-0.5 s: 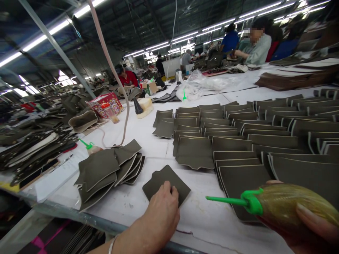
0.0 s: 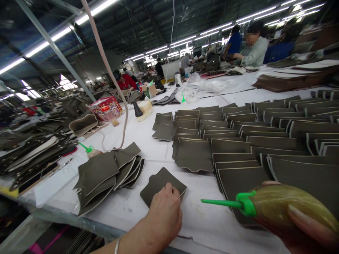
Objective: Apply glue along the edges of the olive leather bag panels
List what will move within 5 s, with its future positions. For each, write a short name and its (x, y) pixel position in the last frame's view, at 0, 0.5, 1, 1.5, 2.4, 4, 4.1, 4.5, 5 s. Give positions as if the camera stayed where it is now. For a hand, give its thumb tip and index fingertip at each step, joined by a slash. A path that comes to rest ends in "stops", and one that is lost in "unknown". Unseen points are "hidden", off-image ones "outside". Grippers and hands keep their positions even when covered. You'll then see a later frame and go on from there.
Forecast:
glue squeeze bottle with green nozzle: hidden (244, 201) (215, 190) (215, 189) (214, 195) hidden (217, 202) (216, 202) (215, 193)
left hand: (174, 208)/(176, 202) (170, 195)/(182, 188) (170, 193)/(182, 185) (171, 193)/(181, 187) (171, 193)/(181, 184) (170, 191)/(179, 180) stops

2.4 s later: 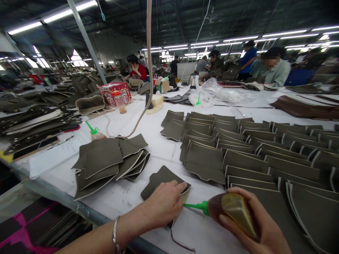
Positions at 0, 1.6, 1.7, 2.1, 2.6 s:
glue squeeze bottle with green nozzle: (232, 213) hidden (233, 221) (232, 220) (232, 210)

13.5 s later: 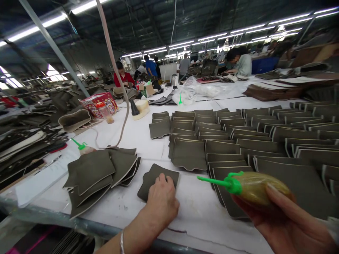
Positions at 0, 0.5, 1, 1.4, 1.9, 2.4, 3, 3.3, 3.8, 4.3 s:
glue squeeze bottle with green nozzle: (261, 190) (235, 174) (217, 175) (211, 180) (207, 181) (211, 178) (209, 182) (209, 183) (208, 192) (207, 203)
left hand: (171, 199)/(170, 188) (165, 187)/(174, 174) (162, 189)/(173, 182) (164, 188)/(173, 180) (166, 189)/(175, 179) (168, 189)/(174, 178) (169, 190)/(174, 179) stops
right hand: (263, 187)/(257, 176) (237, 168)/(230, 161) (214, 171)/(213, 165) (205, 180)/(212, 166) (200, 182)/(206, 167) (203, 180)/(210, 166) (204, 178)/(210, 169) (202, 179)/(209, 170) (202, 188)/(207, 178) (203, 197)/(207, 182)

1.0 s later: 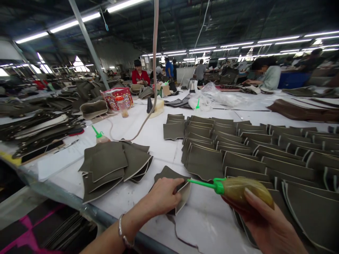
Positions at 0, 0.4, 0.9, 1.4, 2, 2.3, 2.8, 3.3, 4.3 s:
glue squeeze bottle with green nozzle: (245, 193) (234, 197) (232, 198) (236, 196) (232, 199) (232, 201) (231, 210) (227, 222) (234, 201)
left hand: (176, 194)/(186, 189) (177, 194)/(186, 187) (180, 195)/(188, 187) stops
right hand: (245, 189)/(237, 181) (228, 196)/(235, 182) (223, 198)/(230, 182) (227, 196)/(235, 182) (228, 193)/(233, 184) (226, 195)/(232, 186) (225, 204)/(228, 193) (224, 214)/(227, 198) (228, 201)/(235, 188)

